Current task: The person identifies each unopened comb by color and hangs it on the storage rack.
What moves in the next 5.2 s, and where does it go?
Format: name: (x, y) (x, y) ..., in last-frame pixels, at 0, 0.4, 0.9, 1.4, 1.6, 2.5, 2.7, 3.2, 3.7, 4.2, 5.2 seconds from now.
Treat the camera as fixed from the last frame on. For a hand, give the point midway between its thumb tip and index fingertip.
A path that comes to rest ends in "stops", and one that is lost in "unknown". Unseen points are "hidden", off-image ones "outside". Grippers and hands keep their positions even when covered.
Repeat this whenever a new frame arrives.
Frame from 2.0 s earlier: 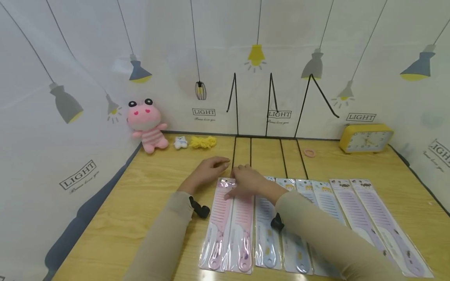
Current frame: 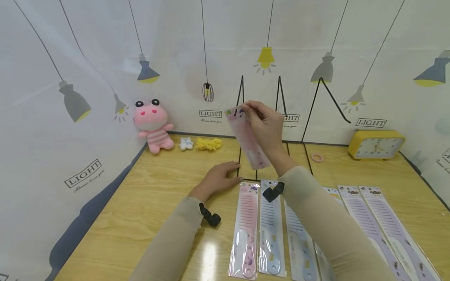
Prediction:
pink comb in clear packaging: (247, 139) (249, 134) (245, 122) (236, 115) (240, 117) stops
right hand: (243, 108) (243, 99) (245, 91) (247, 91) (248, 92) (254, 118) (255, 125) (253, 153) (250, 179) (250, 186) (252, 187)

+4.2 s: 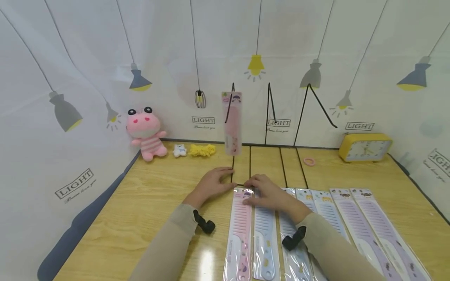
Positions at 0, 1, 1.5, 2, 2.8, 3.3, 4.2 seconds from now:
pink comb in clear packaging: (240, 236) (238, 235) (239, 235) (240, 234) (241, 232) (242, 230) (241, 223)
right hand: (243, 191) (245, 192) (245, 193) (245, 192) (247, 189) (246, 185) (247, 174)

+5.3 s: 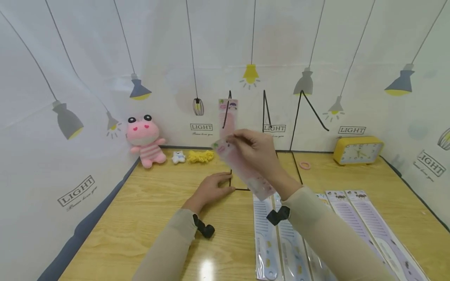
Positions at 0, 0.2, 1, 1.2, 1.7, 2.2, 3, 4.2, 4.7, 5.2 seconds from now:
pink comb in clear packaging: (243, 169) (242, 162) (242, 159) (242, 159) (239, 150) (233, 137) (226, 135) stops
right hand: (230, 138) (228, 131) (228, 125) (229, 127) (230, 118) (231, 110) (233, 111) (243, 140) (254, 151) (266, 163)

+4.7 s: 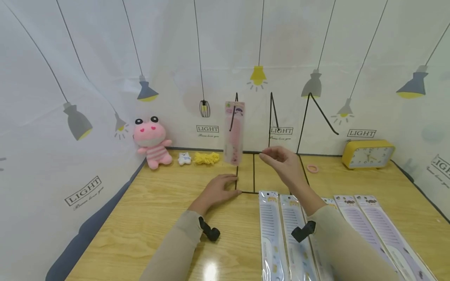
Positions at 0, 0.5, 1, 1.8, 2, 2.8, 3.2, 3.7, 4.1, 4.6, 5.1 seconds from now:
blue comb in clear packaging: (272, 240) (272, 240) (272, 240) (269, 237) (269, 238) (267, 233) (269, 226) (271, 225) (271, 226) (276, 208) (287, 173)
right hand: (261, 153) (273, 166) (271, 187) (272, 195) (273, 195) (274, 187) (277, 182) (279, 178) (279, 178) (288, 163) (291, 139)

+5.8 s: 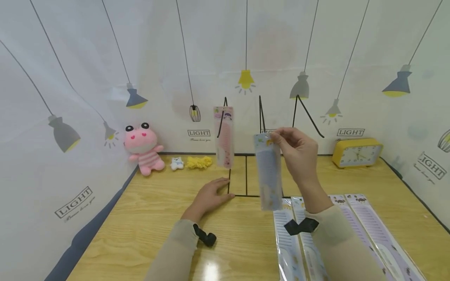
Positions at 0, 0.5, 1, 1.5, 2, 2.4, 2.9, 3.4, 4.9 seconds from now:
blue comb in clear packaging: (269, 173) (267, 167) (266, 159) (264, 148) (259, 137) stops
right hand: (271, 135) (269, 133) (269, 125) (265, 114) (265, 110) (265, 109) (270, 110) (272, 117) (284, 194)

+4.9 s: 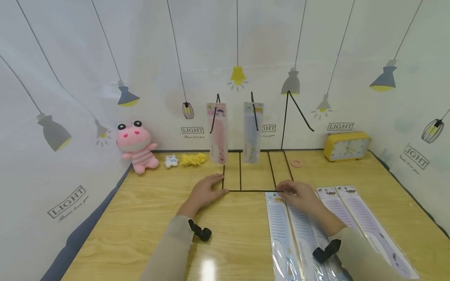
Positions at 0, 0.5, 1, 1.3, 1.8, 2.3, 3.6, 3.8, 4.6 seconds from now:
blue comb in clear packaging: (281, 238) (280, 241) (280, 240) (279, 241) (276, 239) (277, 233) (278, 216) (276, 204) (259, 169)
right hand: (276, 188) (273, 192) (272, 196) (273, 198) (274, 197) (276, 190) (283, 168) (281, 161) (267, 137)

